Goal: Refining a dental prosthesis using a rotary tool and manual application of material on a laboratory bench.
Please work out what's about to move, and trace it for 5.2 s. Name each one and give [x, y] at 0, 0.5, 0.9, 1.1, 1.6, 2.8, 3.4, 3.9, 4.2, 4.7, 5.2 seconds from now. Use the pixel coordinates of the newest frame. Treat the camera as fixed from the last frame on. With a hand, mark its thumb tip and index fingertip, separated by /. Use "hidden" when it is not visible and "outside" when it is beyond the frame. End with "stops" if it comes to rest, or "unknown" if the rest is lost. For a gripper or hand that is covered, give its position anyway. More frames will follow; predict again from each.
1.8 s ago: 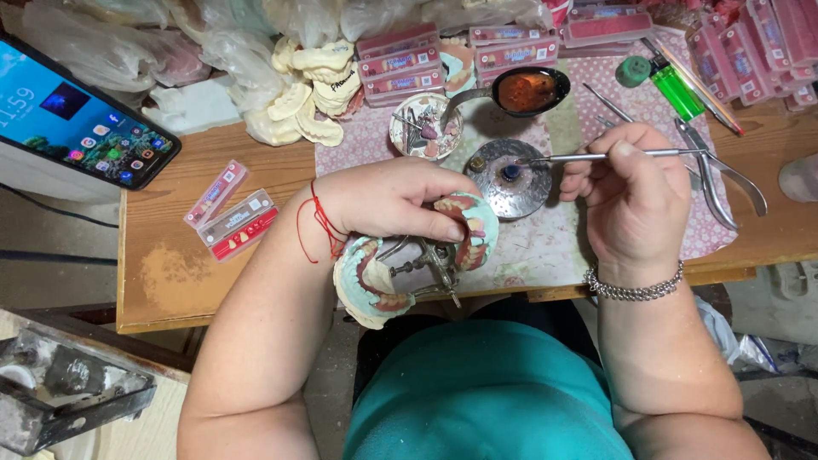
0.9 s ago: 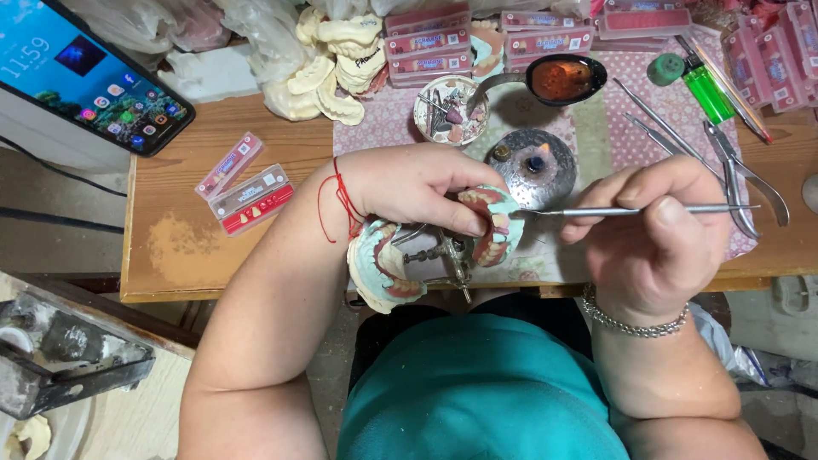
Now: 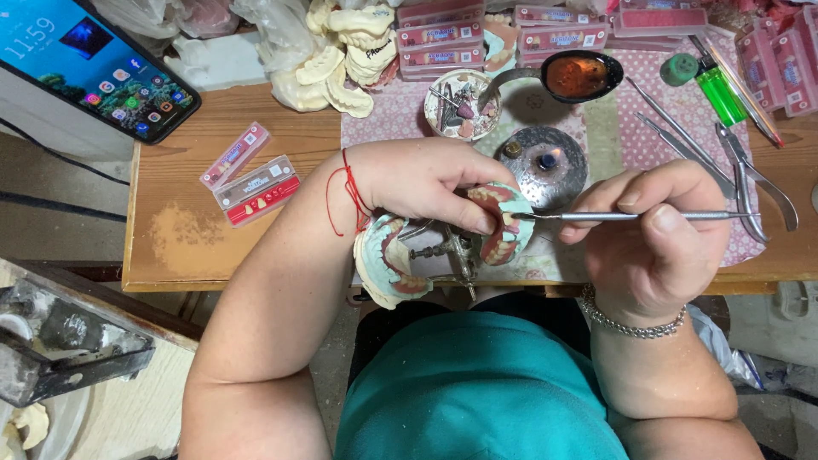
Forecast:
dental models on metal articulator: [444, 247] [445, 248] [443, 248] [442, 248] [442, 249] [443, 248] [442, 246] [438, 239] [431, 217] [418, 209] [419, 216]
metal wax carving tool: [635, 216] [641, 216] [640, 217] [639, 222] [643, 223] [653, 239] [734, 138] [725, 122] [724, 173] [614, 181] [629, 191]
left hand: [493, 233]/[513, 229] [491, 232]/[507, 228] [489, 232]/[509, 228] [489, 232]/[504, 229] [490, 233]/[508, 227] [490, 230]/[511, 226] [488, 231]/[501, 221] [484, 222]/[511, 213] [444, 181]/[460, 154] [406, 178]/[404, 140] [385, 186]/[398, 136]
right hand: [651, 211]/[628, 208] [654, 213]/[634, 208] [650, 213]/[631, 208] [650, 218]/[628, 213] [645, 221]/[625, 213] [659, 235]/[644, 227] [761, 133]/[749, 123] [722, 108]/[716, 103] [701, 232]/[696, 130] [625, 187]/[616, 182] [499, 297]/[524, 221]

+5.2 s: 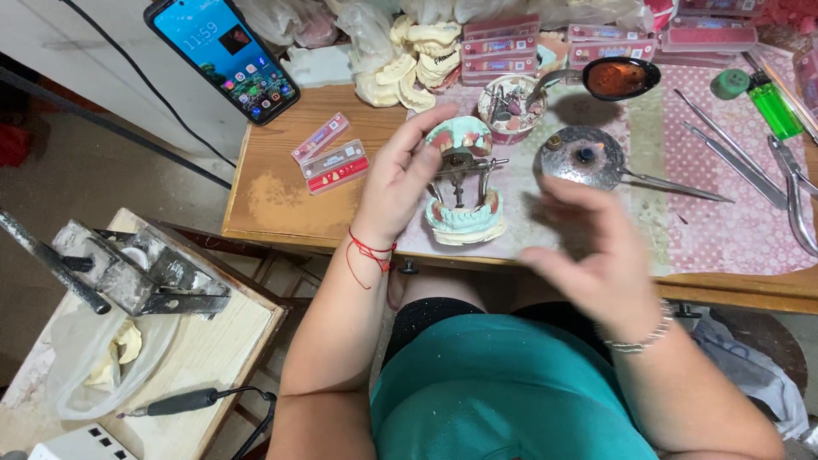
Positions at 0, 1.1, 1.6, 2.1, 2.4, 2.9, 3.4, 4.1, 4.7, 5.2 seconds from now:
dental models on metal articulator: [463, 179] [472, 211] [475, 212] [474, 212] [475, 208] [469, 192] [474, 186] stops
narrow pink case of denture teeth: [321, 138] [321, 138] [321, 138] [321, 138] [321, 138] [321, 138] [321, 138] [321, 138] [274, 181] [329, 206]
left hand: [437, 147]/[452, 113] [446, 202]/[460, 170] [441, 195]/[461, 174] [441, 195]/[463, 174] [443, 190]/[464, 167] [432, 150]/[459, 134] [413, 168]/[421, 135] [287, 186]/[293, 158] [256, 215]/[258, 200] [312, 222]/[307, 203]
right hand: [527, 260]/[555, 193] [489, 263]/[510, 179] [492, 263]/[510, 181] [491, 263]/[510, 182] [494, 258]/[510, 177] [488, 249]/[513, 163] [496, 254]/[516, 166] [323, 305]/[321, 242] [296, 253]/[304, 165] [335, 211]/[329, 194]

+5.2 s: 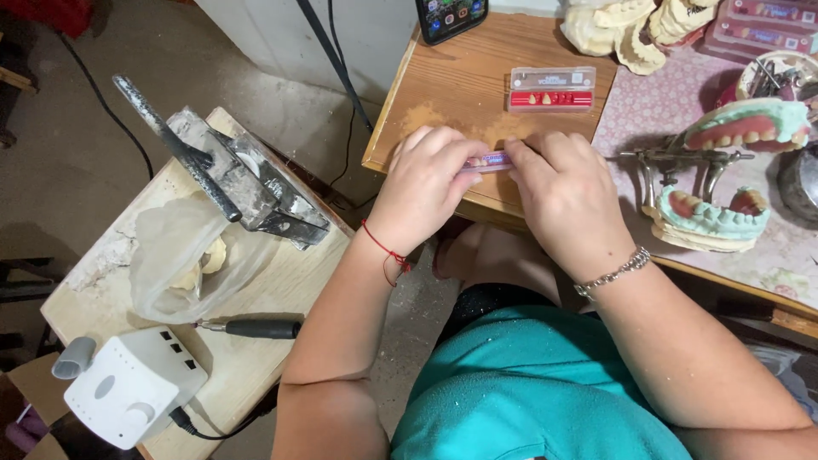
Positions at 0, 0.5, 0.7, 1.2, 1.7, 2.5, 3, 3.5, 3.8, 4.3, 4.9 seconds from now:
narrow pink case of denture teeth: [491, 161] [489, 156] [487, 153] [506, 136] [525, 123] [494, 116] stops
black rotary handpiece: [256, 328] [256, 328] [256, 328] [256, 328] [256, 328] [256, 328] [256, 328] [256, 328] [256, 328] [247, 327] [306, 312]
left hand: [479, 176]/[484, 152] [481, 181]/[487, 133] [480, 180]/[482, 143] [489, 158]/[491, 138] [501, 140]/[495, 149] [493, 147]/[498, 141] [534, 315]/[545, 291] [538, 438]/[522, 433] outside/[478, 458] [211, 374]/[213, 388] [194, 382]/[206, 363]
right hand: [509, 169]/[508, 147] [517, 143]/[520, 137] [516, 139]/[522, 132] [510, 193]/[520, 143] [509, 197]/[519, 145] [526, 207]/[523, 172] [542, 286]/[521, 283] [534, 416]/[538, 426] [483, 429]/[492, 437] [280, 358]/[249, 332] [279, 348]/[281, 339]

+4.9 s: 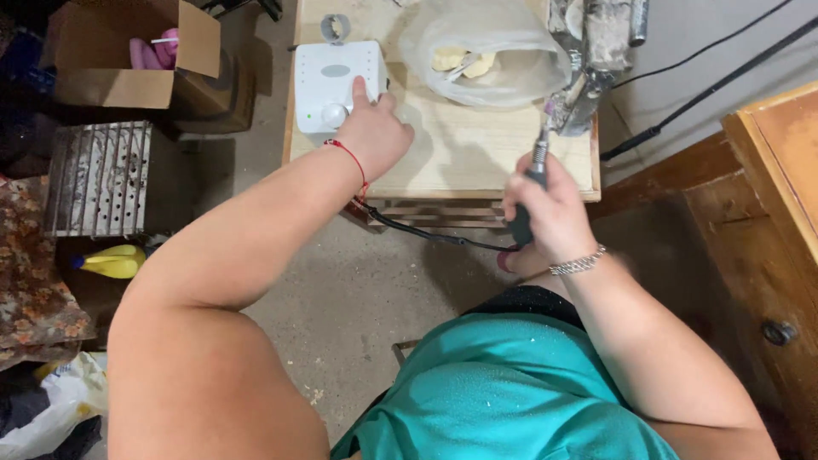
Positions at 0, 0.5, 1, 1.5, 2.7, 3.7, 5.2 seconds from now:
black rotary handpiece: [533, 179] [569, 248] [624, 281] [625, 301] [625, 294] [623, 290] [618, 294]
small artificial tooth: hidden [544, 236] [614, 280] [644, 292] [643, 282] stops
left hand: [378, 141]/[391, 138] [548, 241]/[538, 231] [614, 280]/[621, 272] [648, 301]/[644, 293] [653, 284]/[633, 288] [663, 277]/[636, 279] [659, 270]/[626, 280]
right hand: [510, 182]/[520, 177] [545, 252]/[545, 246] [627, 294]/[602, 284] [604, 311]/[585, 262] [592, 297]/[576, 255] [590, 293]/[575, 253] [587, 293]/[574, 256]

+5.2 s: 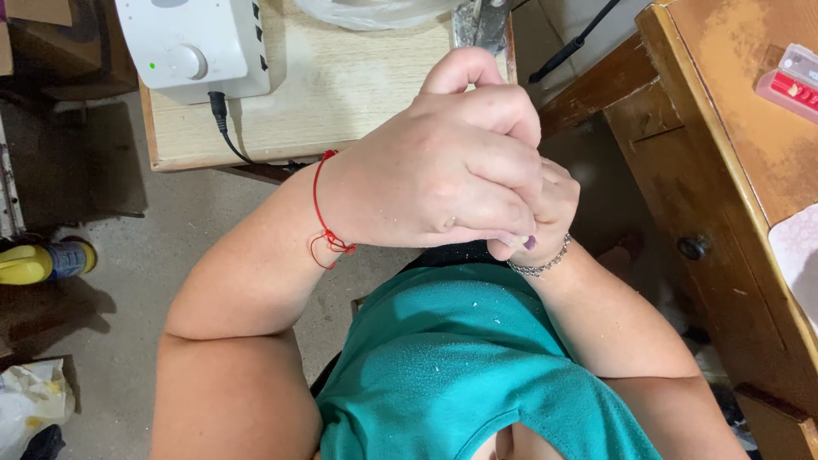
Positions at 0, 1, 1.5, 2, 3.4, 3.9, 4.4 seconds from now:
black rotary handpiece: [529, 241] [521, 238] [516, 239] [520, 242] [525, 250] [525, 250] [535, 223]
left hand: [536, 234]/[516, 239] [539, 213]/[516, 226] [536, 215]/[504, 228] [536, 218]/[519, 230] [537, 240]/[513, 252] [544, 242]/[511, 243] [537, 198]/[493, 229]
right hand: [490, 250]/[482, 206] [487, 235]/[481, 201] [481, 232]/[479, 199] [480, 235]/[479, 203] [475, 210]/[491, 210] [482, 205]/[492, 207] [495, 206]/[498, 210]

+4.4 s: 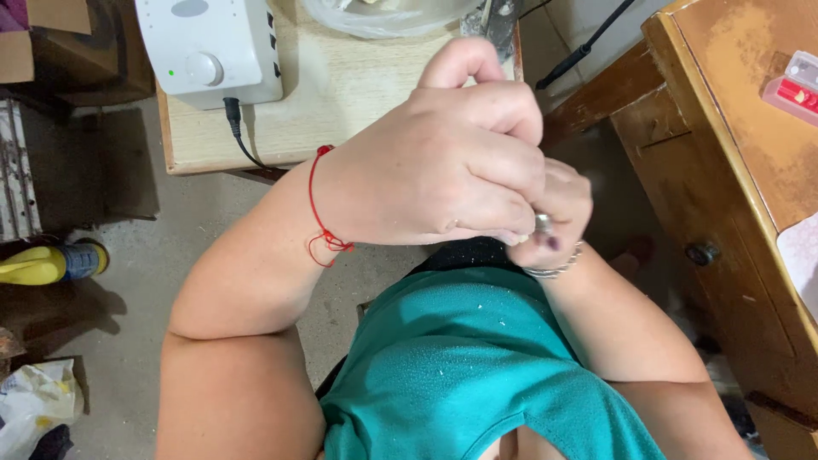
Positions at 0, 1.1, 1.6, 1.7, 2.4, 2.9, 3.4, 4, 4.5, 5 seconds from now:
black rotary handpiece: [543, 226] [588, 202] [585, 192] [586, 192] [546, 183] [527, 191] [506, 175] stops
small artificial tooth: [521, 238] [527, 189] [520, 184] [518, 183] [509, 176] [500, 182] [488, 164] [488, 162] [492, 161] [494, 165]
left hand: [548, 199]/[503, 230] [526, 194]/[534, 180] [532, 162]/[545, 163] [533, 174]/[545, 166] [513, 176]/[510, 171] [505, 189]/[502, 172] [492, 171]/[490, 153] [488, 164]/[484, 157] [492, 164]/[487, 161] [494, 165]/[490, 162]
right hand: [504, 209]/[506, 214] [533, 186]/[537, 216] [526, 180]/[522, 188] [531, 175]/[531, 203] [525, 189]/[521, 181] [481, 194]/[517, 199] [473, 182]/[495, 183] [474, 177]/[496, 179] [476, 176]/[499, 177] [479, 176]/[503, 175]

